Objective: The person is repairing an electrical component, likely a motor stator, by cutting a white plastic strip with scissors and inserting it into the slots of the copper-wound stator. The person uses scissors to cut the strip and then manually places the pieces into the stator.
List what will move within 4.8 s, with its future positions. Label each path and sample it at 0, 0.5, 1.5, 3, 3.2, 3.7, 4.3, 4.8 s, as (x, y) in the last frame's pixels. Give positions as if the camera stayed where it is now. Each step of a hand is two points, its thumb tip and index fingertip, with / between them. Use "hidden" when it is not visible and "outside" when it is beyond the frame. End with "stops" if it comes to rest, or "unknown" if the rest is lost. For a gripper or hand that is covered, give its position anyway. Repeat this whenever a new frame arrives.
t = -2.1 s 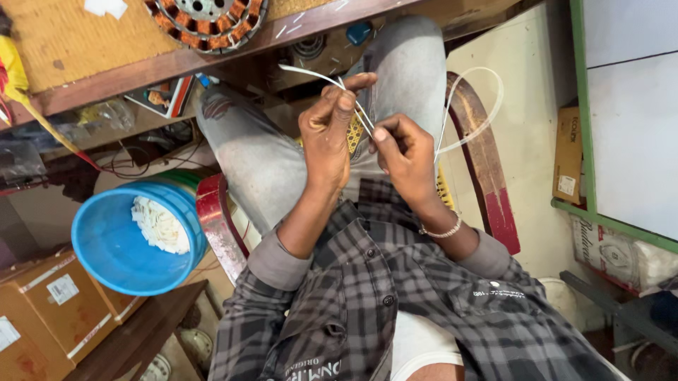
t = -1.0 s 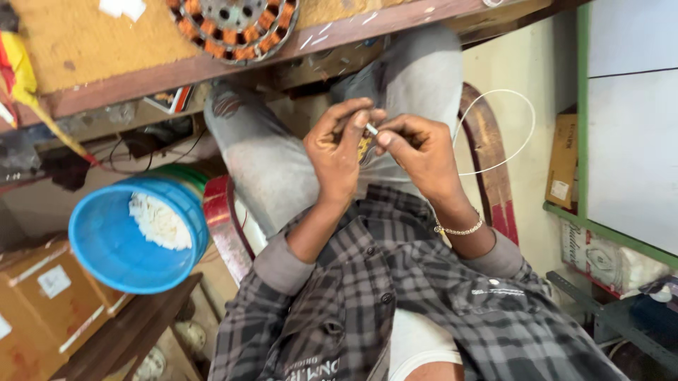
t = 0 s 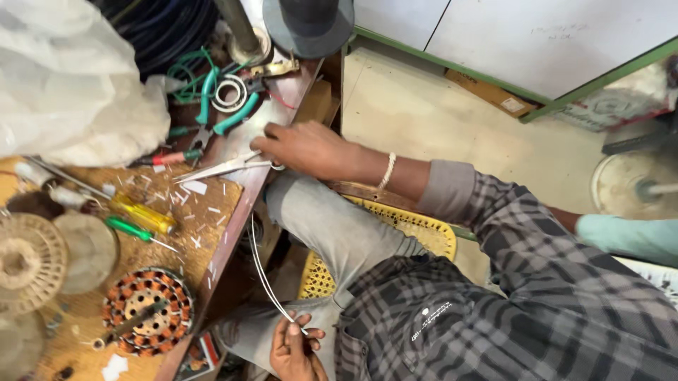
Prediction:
long white plastic strip: (257, 262) (232, 207) (300, 267) (285, 282) (275, 288) (272, 241) (313, 225) (334, 253)
metal scissors: (235, 164) (361, 131) (339, 285) (377, 324) (270, 296) (248, 283) (255, 289) (260, 281)
short white plastic pieces: hidden hidden hidden (309, 332) (294, 337) (274, 327) (278, 300) (257, 313)
left hand: (294, 323)/(294, 313) (232, 306)/(235, 300) (304, 306)/(306, 299) (310, 331)/(311, 323) (297, 339)/(300, 326) (278, 331)/(278, 318) (281, 304)/(269, 291) (255, 315)/(242, 306)
right hand: (283, 159)/(259, 142) (364, 146)/(353, 126) (388, 309)/(363, 282) (391, 340)/(378, 325) (291, 314)/(274, 288) (290, 314)/(278, 298) (280, 314)/(259, 272) (267, 317)/(252, 278)

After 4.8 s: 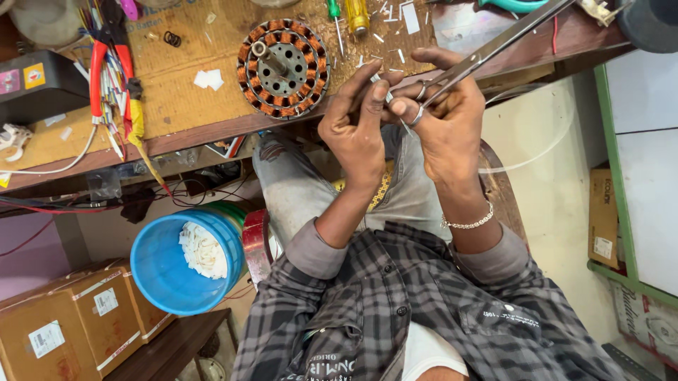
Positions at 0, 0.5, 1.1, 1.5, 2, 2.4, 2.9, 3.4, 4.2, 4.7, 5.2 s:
long white plastic strip: (561, 132) (525, 135) hidden hidden hidden hidden hidden hidden hidden hidden hidden
metal scissors: (475, 60) (481, 68) (512, 106) (492, 108) (492, 90) (335, 8) (337, 5) (456, 4) (407, 11) stops
short white plastic pieces: (379, 85) (391, 94) hidden hidden hidden hidden hidden hidden (267, 107) (266, 132) (300, 78)
left hand: (380, 84)/(374, 60) (383, 80)/(380, 62) (394, 108)/(402, 76) (385, 98)/(387, 82) outside outside outside (208, 52)/(212, 62) (264, 110)/(266, 102) (273, 135)/(271, 124) (295, 76)/(301, 79)
right hand: (392, 100)/(418, 52) (400, 102)/(425, 66) (423, 90)/(447, 85) (419, 92)/(440, 77) (483, 157)/(462, 113) (349, 90)/(329, 60) (350, 85)/(344, 66) (479, 29)/outside (296, 87)/(295, 77) (338, 46)/(338, 44) (332, 85)/(339, 81)

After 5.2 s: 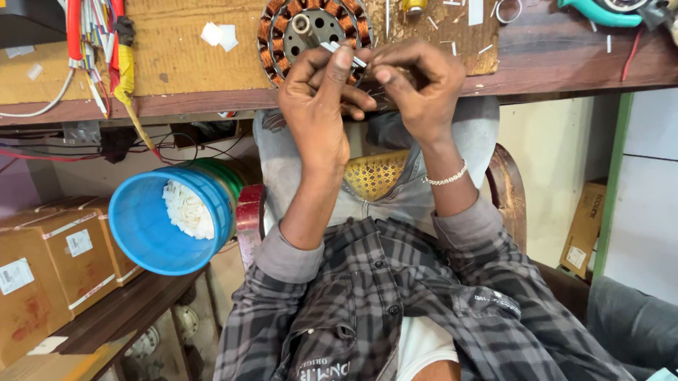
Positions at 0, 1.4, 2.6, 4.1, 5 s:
short white plastic pieces: (343, 54) (333, 58) (345, 63) (343, 67) (353, 33)
left hand: (340, 52)/(342, 55) (331, 60)/(333, 59) (351, 70)/(349, 64) (341, 69)/(336, 55) (348, 41)/(341, 22)
right hand: (378, 70)/(384, 65) (362, 74)/(371, 66) (364, 75)/(372, 70) (360, 79)/(366, 73) (358, 48)/(364, 32)

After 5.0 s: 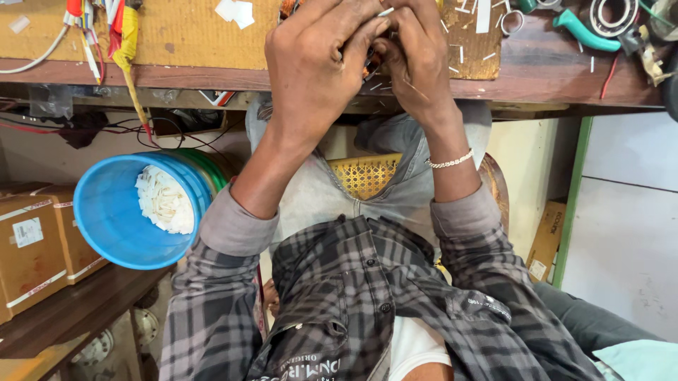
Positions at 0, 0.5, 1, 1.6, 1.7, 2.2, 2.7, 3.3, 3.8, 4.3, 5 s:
short white plastic pieces: (386, 13) (384, 6) (378, 4) (402, 116) (381, 90) (373, 89) (332, 101) (383, 69) (375, 65) (363, 59) (347, 49)
left hand: (378, 21)/outside (377, 18)/outside (375, 7)/outside (390, 120)/(394, 106) (380, 96)/(385, 82) (368, 99)/(367, 80) (337, 107)/(341, 99) (386, 82)/(387, 69) (377, 75)/(374, 65) (368, 64)/(368, 61) (347, 47)/(345, 48)
right hand: (377, 36)/(386, 19) (373, 47)/(381, 33) (393, 39)/(391, 26) (401, 70)/(399, 66) (405, 66)/(409, 63) (396, 73)/(407, 50) (400, 50)/(391, 46) (411, 43)/(410, 41) (387, 78)/(394, 73) (390, 77)/(396, 76) (385, 79)/(394, 82)

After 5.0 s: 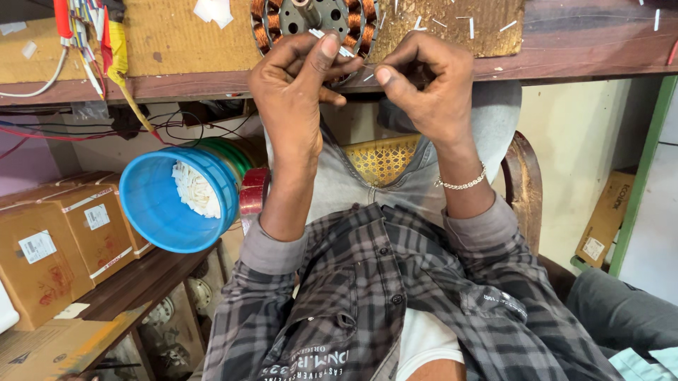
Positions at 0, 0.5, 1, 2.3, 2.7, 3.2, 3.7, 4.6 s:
short white plastic pieces: (331, 42) (336, 45) (334, 45) (327, 74) (328, 134) (363, 152) (354, 155) (328, 127)
left hand: (328, 42)/(329, 40) (334, 41)/(338, 43) (331, 42)/(335, 44) (315, 75)/(322, 86) (319, 135)/(326, 136) (348, 153)/(347, 141) (353, 155)/(351, 143) (322, 125)/(325, 124)
right hand: (380, 69)/(392, 70) (384, 63)/(396, 68) (385, 64)/(393, 68) (452, 53)/(455, 23) (352, 142)/(358, 131) (391, 150)/(403, 141) (361, 152)/(368, 138) (382, 80)/(395, 69)

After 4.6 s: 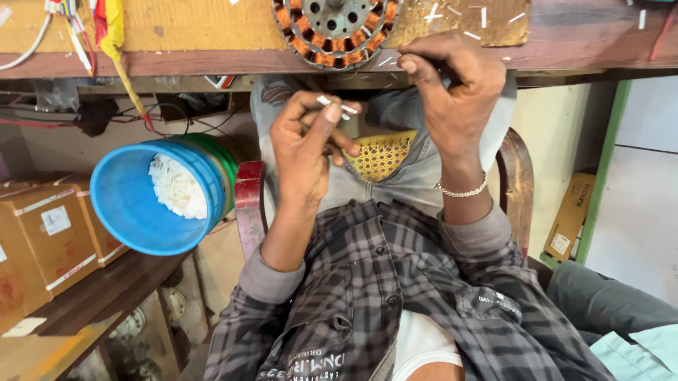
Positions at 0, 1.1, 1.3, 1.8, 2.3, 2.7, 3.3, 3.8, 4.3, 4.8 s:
short white plastic pieces: (337, 107) (318, 52) (317, 52) (315, 50) (316, 51) (320, 51) (318, 53) (317, 50) (321, 49) (324, 47)
left hand: (332, 104)/(333, 105) (309, 54)/(313, 62) (309, 54)/(315, 61) (307, 54)/(310, 57) (308, 55)/(311, 56) (312, 56)/(311, 58) (311, 56)/(312, 58) (310, 51)/(312, 58) (313, 53)/(312, 54) (320, 52)/(317, 53)
right hand: (400, 56)/(410, 48) (348, 48)/(360, 49) (347, 49)/(357, 46) (341, 48)/(360, 46) (340, 49)/(360, 42) (341, 47)/(363, 45) (341, 47)/(360, 41) (343, 53)/(355, 27) (352, 47)/(360, 37) (357, 39)/(366, 36)

